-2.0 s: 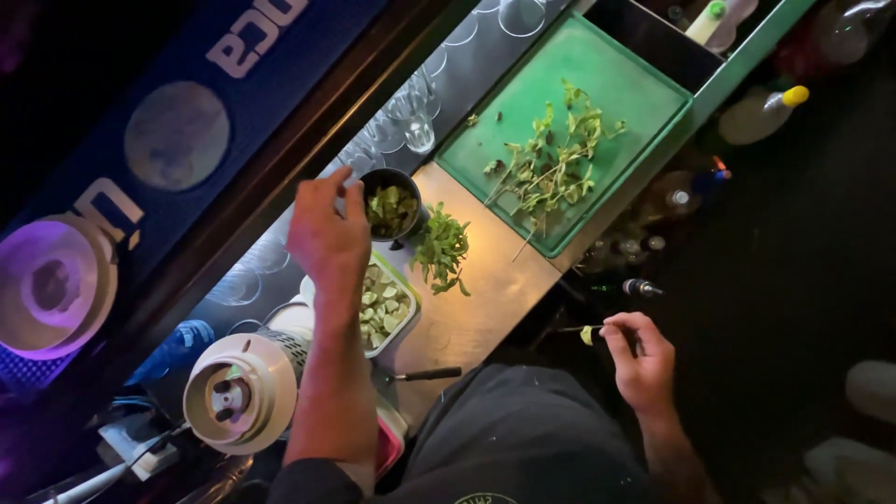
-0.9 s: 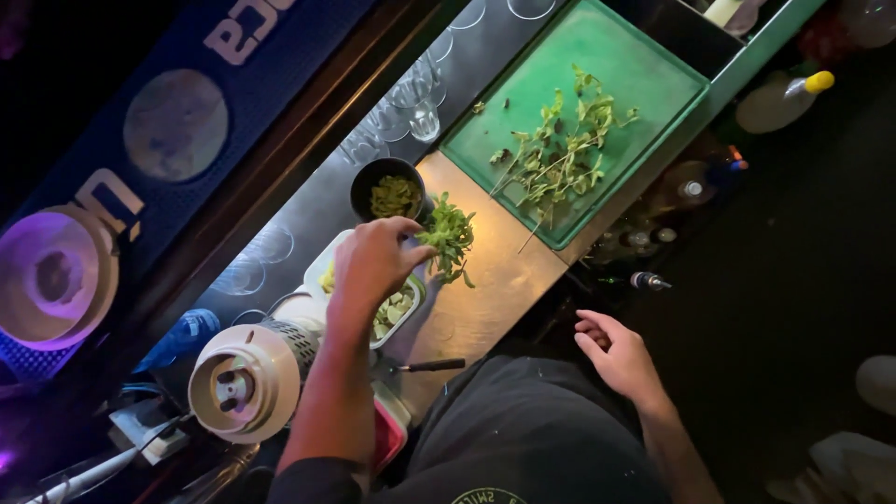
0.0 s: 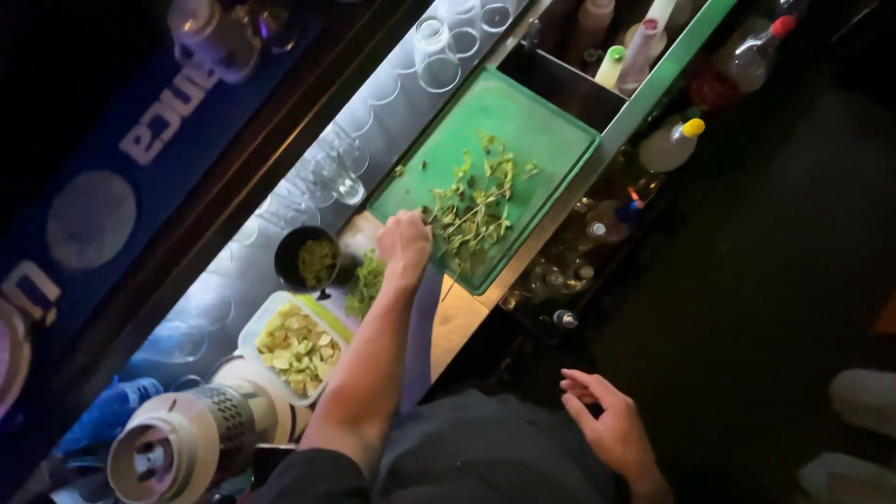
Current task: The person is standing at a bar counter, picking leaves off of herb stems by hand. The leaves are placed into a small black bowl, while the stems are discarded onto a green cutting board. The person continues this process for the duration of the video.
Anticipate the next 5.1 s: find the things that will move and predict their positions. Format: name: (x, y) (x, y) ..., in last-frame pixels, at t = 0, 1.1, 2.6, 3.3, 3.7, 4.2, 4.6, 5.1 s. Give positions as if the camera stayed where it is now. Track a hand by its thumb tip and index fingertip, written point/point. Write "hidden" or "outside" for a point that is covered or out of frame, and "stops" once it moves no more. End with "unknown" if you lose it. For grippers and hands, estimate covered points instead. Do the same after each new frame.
leafy mint sprig: (451, 221) (493, 208) (465, 318) (496, 302) (500, 286) (481, 293) (458, 313) (457, 317)
left hand: (424, 222)/(420, 227) (495, 275)/(497, 274) (470, 341)/(443, 323) (479, 363)/(485, 359) (310, 265)/(306, 261) (391, 305)/(388, 302) (441, 340)/(437, 331) (454, 352)/(442, 334)
right hand: (566, 394)/(563, 371) (497, 214)/(494, 215) (466, 339)/(475, 322) (492, 320)/(488, 322) (495, 305)/(493, 324) (483, 310)/(477, 319) (475, 323)/(468, 324) (483, 330)/(476, 329)

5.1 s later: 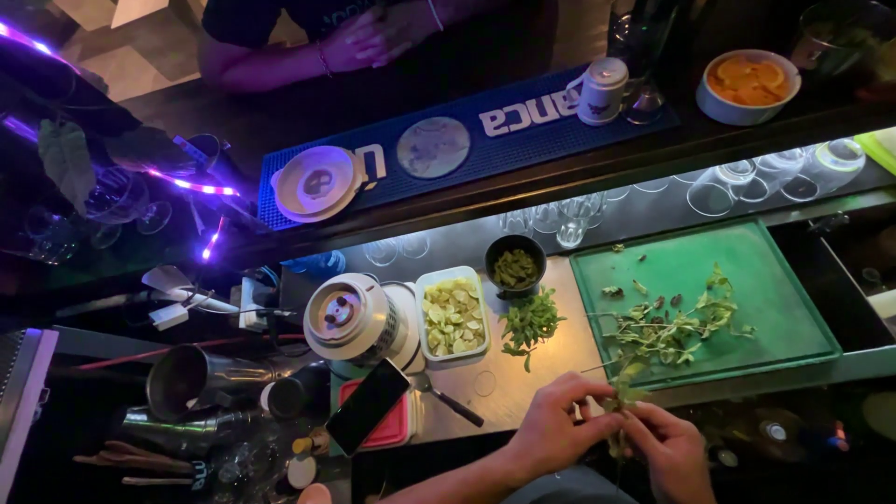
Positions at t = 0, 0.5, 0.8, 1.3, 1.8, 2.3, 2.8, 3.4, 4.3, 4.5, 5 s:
leafy mint sprig: (622, 392) (621, 402) (617, 399) (607, 377) (593, 369) (598, 374) (623, 374) (618, 385) (600, 383) (603, 388) (598, 414)
left hand: (621, 416)/(616, 394) (615, 408)/(614, 401) (609, 404)/(609, 400) (599, 385)/(596, 369) (592, 373)/(591, 367) (600, 385)/(599, 375) (557, 318)/(554, 322) (622, 427)/(611, 402) (618, 398)/(605, 391) (619, 398)/(606, 392) (600, 404)/(597, 401)
right hand: (623, 418)/(615, 412) (624, 428)/(617, 419) (622, 425)/(610, 424) (611, 401)/(605, 401) (598, 394)/(591, 394) (604, 394)/(596, 401) (622, 397)/(617, 408) (643, 400)/(640, 404) (614, 400)/(613, 391) (617, 402)/(617, 396) (604, 418)/(601, 418)

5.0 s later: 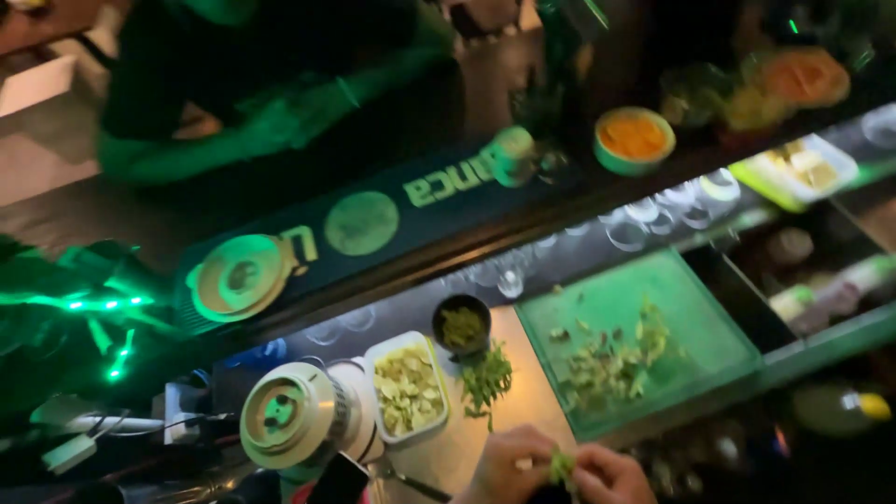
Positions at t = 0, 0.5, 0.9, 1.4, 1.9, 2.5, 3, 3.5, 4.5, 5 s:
leafy mint sprig: (561, 469) (524, 473) (525, 467) (601, 484) hidden hidden hidden hidden hidden hidden
long thin mint sprig: hidden hidden hidden (572, 402) (572, 402) (590, 376) (569, 406) (546, 402) (561, 418) (582, 429)
left hand: (560, 462)/(558, 459) (509, 455)/(513, 453) (512, 482)/(509, 477) (477, 405)/(476, 412) (532, 403)/(531, 393) (584, 378)/(579, 378) (549, 451)/(547, 446) (531, 404)/(526, 391) (554, 420)/(550, 414) (568, 441)/(564, 432)
right hand: (570, 469)/(567, 470) (526, 477)/(528, 473) (548, 453)/(556, 457) (622, 478)/(620, 471) outside/(589, 482) (638, 473)/(634, 463) (573, 389)/(564, 388) (540, 422)/(549, 440) (555, 444)/(556, 445) (567, 442)/(567, 443)

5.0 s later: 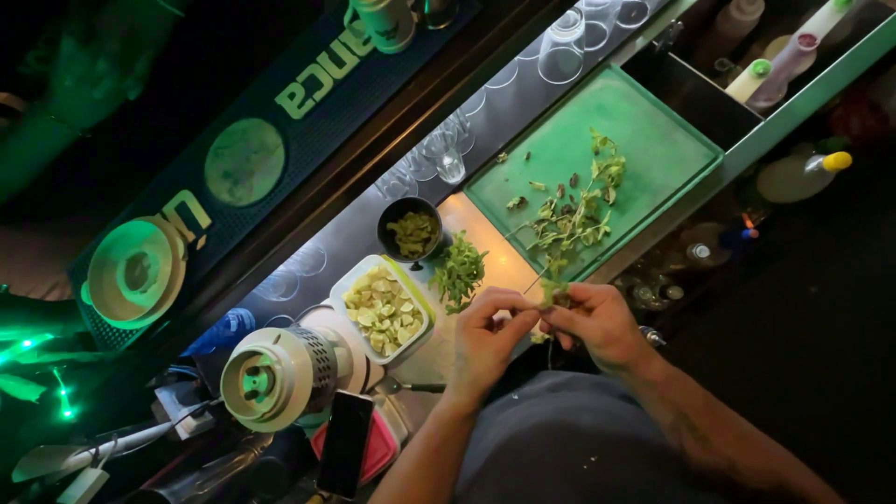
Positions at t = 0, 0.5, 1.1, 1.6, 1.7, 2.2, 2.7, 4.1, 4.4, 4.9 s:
long thin mint sprig: (552, 293) (626, 266) (548, 286) (518, 293) (513, 296) (516, 295) (549, 268) (504, 281) (523, 276) (524, 275)
left hand: (539, 311)/(533, 303) (524, 357)/(523, 356) (548, 308)/(537, 297) (532, 307)/(528, 275) (537, 307)/(542, 284) (526, 303)/(518, 303) (428, 233)/(427, 231) (477, 274)/(470, 273) (460, 286)/(459, 284) (511, 357)/(511, 353)
right hand: (541, 309)/(542, 310) (587, 276)/(583, 245) (541, 315)/(543, 249) (539, 321)/(533, 315) (537, 320)/(531, 316) (535, 316)/(529, 319) (560, 282)/(558, 278) (538, 307)/(537, 298) (550, 301)/(549, 294) (551, 296)/(551, 292)

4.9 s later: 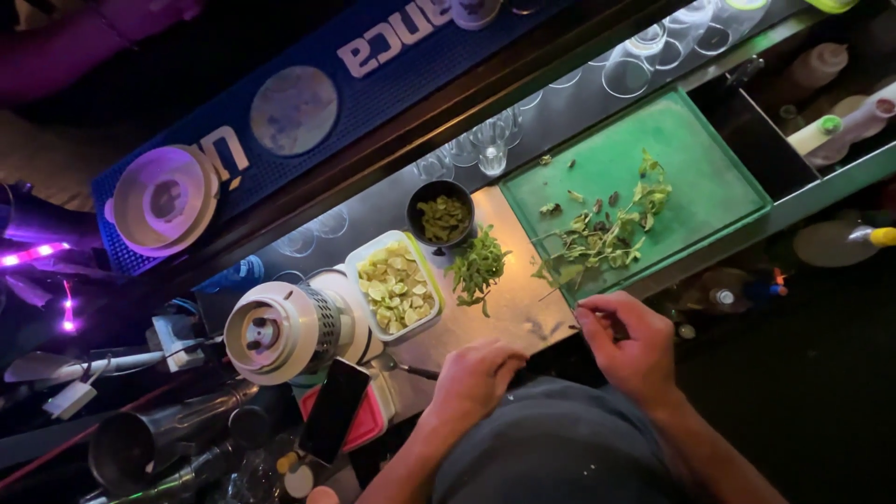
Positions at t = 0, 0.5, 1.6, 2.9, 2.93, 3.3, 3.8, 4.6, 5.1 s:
long thin mint sprig: (557, 284) (532, 311) (508, 320) (468, 319) (467, 320) hidden hidden (496, 311) (513, 296)
left hand: (524, 362)/(524, 357) (528, 312)/(521, 313) (516, 337)/(517, 332) (462, 319)/(462, 299) (460, 314)/(465, 307) (480, 331)/(480, 326) (463, 327)/(462, 325) (446, 310)/(452, 310) (421, 222)/(424, 215)
right hand: (581, 311)/(582, 307) (562, 330)/(560, 328) (523, 343)/(522, 347) (481, 328)/(479, 324) (477, 328)/(475, 325) (483, 337)/(475, 325) (478, 324)/(471, 331) (517, 326)/(509, 321) (523, 280)/(513, 276)

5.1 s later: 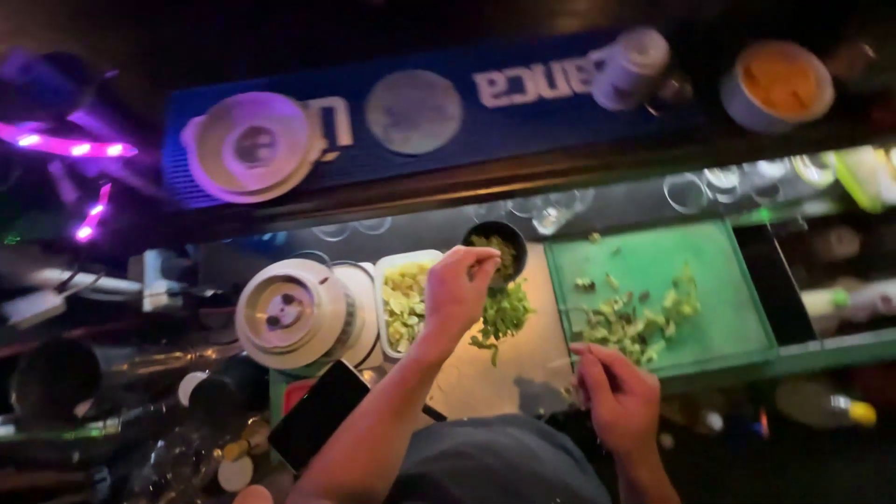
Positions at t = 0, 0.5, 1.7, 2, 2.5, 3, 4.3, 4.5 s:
long thin mint sprig: (568, 367) (543, 354) hidden hidden hidden hidden hidden hidden
short mint sprig: hidden (576, 306) (579, 307) (598, 349) (606, 379) (574, 397) hidden hidden
left hand: (497, 261)/(500, 255) (484, 308)/(518, 296) (560, 308)/(554, 311) (589, 340)/(582, 338) (599, 409)/(599, 395) (576, 405)/(570, 397) (499, 266)/(496, 246) (521, 307)/(529, 305)
right hand: (584, 354)/(574, 347) (555, 360)/(543, 353) (598, 489)/(601, 462) (659, 441)/(658, 429) (624, 385)/(619, 385) (589, 414)/(589, 412) (557, 433)/(553, 438) (550, 436)/(546, 437)

